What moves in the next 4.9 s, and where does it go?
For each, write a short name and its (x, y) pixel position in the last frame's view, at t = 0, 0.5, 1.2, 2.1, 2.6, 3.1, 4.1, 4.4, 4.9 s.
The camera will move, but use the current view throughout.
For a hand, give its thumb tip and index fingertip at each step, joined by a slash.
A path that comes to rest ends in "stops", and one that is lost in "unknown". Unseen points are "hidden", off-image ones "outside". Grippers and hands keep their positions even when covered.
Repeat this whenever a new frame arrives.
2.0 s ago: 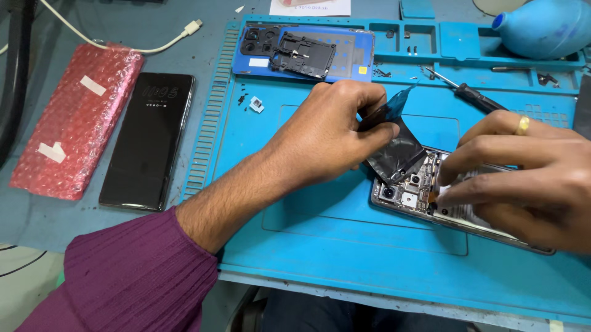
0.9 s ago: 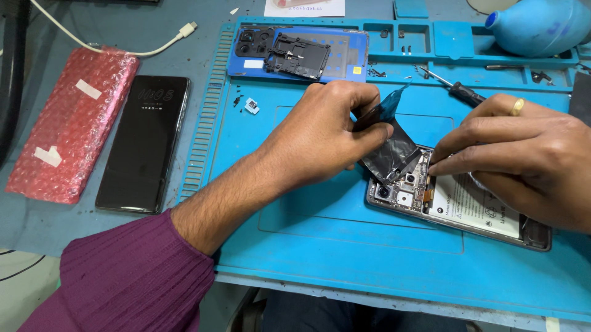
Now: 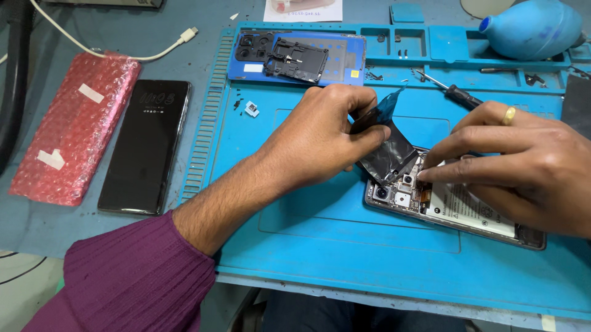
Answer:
opened smartphone with black foil flap: (454, 199) (454, 199) (440, 219) (469, 167) (464, 163) (401, 182) (429, 193) (426, 209) (446, 242)
black tweezers: hidden hidden hidden hidden hidden hidden (536, 135) (526, 112) (516, 134)
left hand: (386, 133)/(355, 130) (399, 141)/(377, 140) (383, 159)/(379, 145) (442, 140)/(445, 143) (443, 120)/(454, 134) (396, 175)/(404, 129) (434, 194)/(434, 121) (433, 209)/(442, 125) (453, 243)/(479, 150)
right hand: (468, 184)/(427, 177) (476, 186)/(442, 179) (433, 246)/(410, 142) (480, 161)/(510, 90) outside (590, 171)/outside (553, 128)/(539, 134) (543, 129)/(540, 133) (540, 143)/(537, 143)

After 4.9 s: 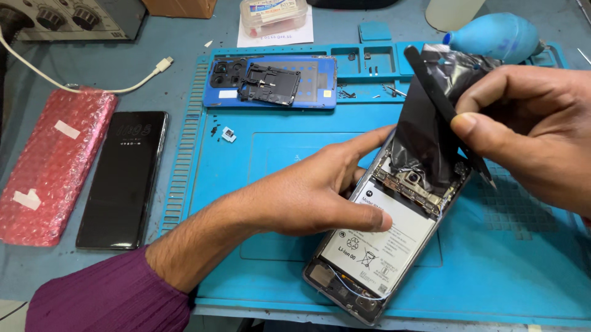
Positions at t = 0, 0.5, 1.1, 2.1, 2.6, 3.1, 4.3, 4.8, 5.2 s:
opened smartphone with black foil flap: (390, 225) (374, 195) (353, 203) (353, 195) (348, 196) (355, 204) (370, 200) (364, 199) (359, 206)
black tweezers: (447, 113) (547, 105) (465, 115) (485, 96) (478, 101) (498, 86) (503, 86) (496, 96) (488, 104)
left hand: (388, 224)/(413, 131) (368, 197)/(369, 109) (352, 204)/(371, 101) (339, 200)/(354, 80) (340, 193)/(345, 102) (336, 197)/(350, 105) (353, 197)/(361, 110) (337, 196)/(348, 95) (336, 203)/(352, 101)
right hand: (467, 119)/(467, 120) (539, 63)/(535, 84) (480, 101)/(447, 105) (491, 98)/(487, 108) (477, 101)/(474, 104) (470, 101)/(478, 86) (480, 98)/(485, 83) (479, 100)/(484, 85) (479, 104)/(476, 92)

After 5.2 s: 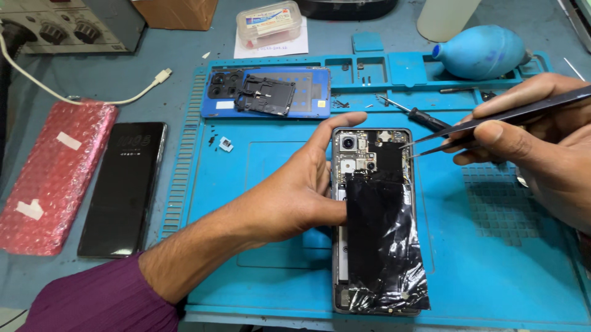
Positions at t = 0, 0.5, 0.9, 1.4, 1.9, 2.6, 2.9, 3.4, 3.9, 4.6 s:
opened smartphone with black foil flap: (375, 218) (373, 222) (375, 222) (372, 221) (376, 224) (371, 217) (377, 216) (369, 214) (362, 210) (363, 203)
black tweezers: (499, 122) (503, 119) (518, 117) (512, 119) (512, 120) (488, 131) (490, 120) (480, 125) (476, 134) (473, 130)
left hand: (354, 215)/(368, 117) (355, 220)/(366, 120) (356, 220)/(369, 120) (353, 219)/(370, 127) (355, 220)/(369, 126) (354, 215)/(367, 125) (354, 213)/(363, 121) (350, 212)/(359, 116) (342, 209)/(356, 116) (349, 206)/(352, 111)
right hand: (490, 122)/(487, 110) (485, 125)/(482, 116) (485, 130)/(482, 119) (482, 129)/(482, 118) (486, 128)/(496, 113) (490, 135)/(492, 106) (489, 122)/(479, 101) (491, 128)/(485, 110) (479, 139)/(469, 131) (472, 128)/(460, 122)

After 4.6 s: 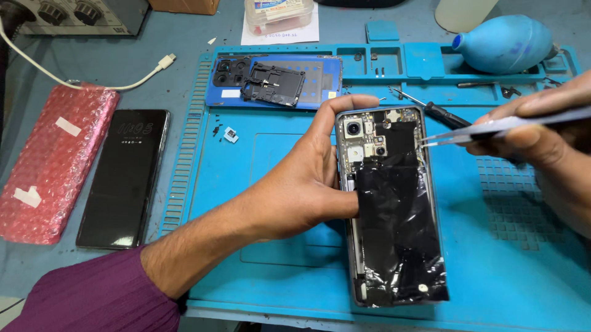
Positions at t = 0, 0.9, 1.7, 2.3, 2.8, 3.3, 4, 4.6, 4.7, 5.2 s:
opened smartphone with black foil flap: (388, 203) (381, 208) (389, 216) (400, 224) (399, 224) (400, 232) (398, 234) (400, 228) (402, 220) (402, 224)
black tweezers: (508, 127) (502, 129) (518, 127) (533, 119) (523, 124) (517, 127) (505, 184) (505, 190) (510, 187) (583, 124)
left hand: (373, 206)/(378, 102) (362, 212)/(376, 106) (366, 213)/(379, 108) (377, 214)/(383, 106) (376, 220)/(389, 109) (383, 231)/(398, 122) (382, 232)/(398, 124) (378, 232)/(402, 124) (380, 233)/(404, 122) (388, 236)/(404, 125)
right hand: (508, 124)/(492, 118) (505, 133)/(482, 136) (518, 131)/(517, 110) (525, 125)/(512, 116) (519, 127)/(501, 123) (515, 130)/(498, 125) (460, 194)/(436, 153) (463, 202)/(443, 176) (465, 198)/(447, 174) (559, 127)/(508, 167)

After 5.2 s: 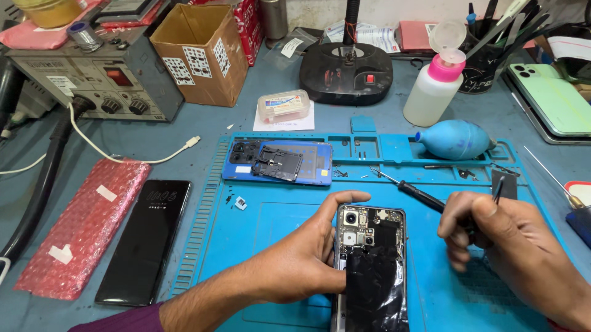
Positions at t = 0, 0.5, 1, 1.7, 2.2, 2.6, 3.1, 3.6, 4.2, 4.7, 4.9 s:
opened smartphone with black foil flap: (371, 277) (371, 278) (368, 272) (371, 263) (367, 267) (368, 271) (368, 271) (369, 270) (364, 269) (365, 258) (368, 261)
black tweezers: (489, 205) (470, 218) (491, 209) (482, 203) (464, 201) (475, 201) (474, 207) (473, 203) (504, 187) (441, 258) (441, 258)
left hand: (360, 286)/(371, 201) (361, 283)/(371, 198) (346, 272)/(357, 185) (360, 268)/(366, 185) (355, 271)/(363, 186) (354, 274)/(364, 187) (353, 273)/(362, 187) (358, 271)/(363, 187) (344, 265)/(358, 192) (348, 266)/(363, 194) (351, 269)/(364, 195)
right hand: (474, 207)/(450, 234) (478, 203)/(452, 228) (456, 216)/(447, 198) (454, 219)/(447, 205) (450, 209)/(444, 206) (453, 213)/(448, 205) (448, 220)/(446, 211) (458, 213)/(453, 210) (498, 190)/(476, 186) (447, 234)/(455, 216) (446, 224)/(455, 204)

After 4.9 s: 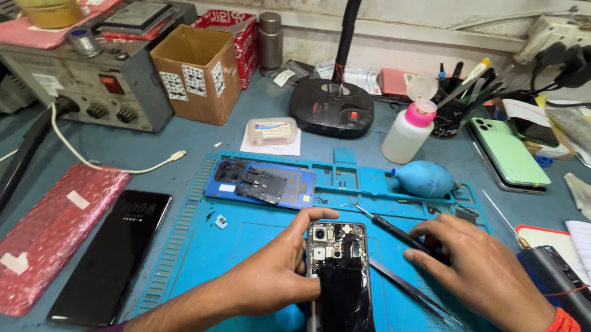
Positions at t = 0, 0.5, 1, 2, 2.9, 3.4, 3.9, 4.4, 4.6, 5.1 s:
opened smartphone with black foil flap: (340, 282) (329, 290) (322, 304) (336, 300) (333, 301) (327, 304) stops
black-handled screwdriver: (401, 235) (419, 237) (397, 248) (404, 246) (413, 249) (405, 251) (411, 246) (389, 245) (392, 245) (404, 233)
tiny screw: hidden hidden hidden hidden (355, 262) (351, 262) (356, 257) (329, 251) (325, 254) hidden
left hand: (324, 289)/(340, 220) (314, 287)/(331, 220) (310, 291)/(328, 226) (325, 288)/(337, 224) (323, 288)/(336, 223) (308, 288)/(315, 229) (310, 285)/(318, 230) (326, 271)/(328, 244) (320, 266)/(317, 254) (233, 219)/(229, 212)
right hand: (411, 253)/(419, 235) (443, 240)/(435, 219) (422, 252)/(413, 232) (414, 250)/(401, 226) (427, 256)/(420, 239) (426, 259)/(411, 243) (436, 255)/(423, 237) (416, 258)/(411, 238) (418, 261)/(413, 239) (423, 240)/(418, 222)

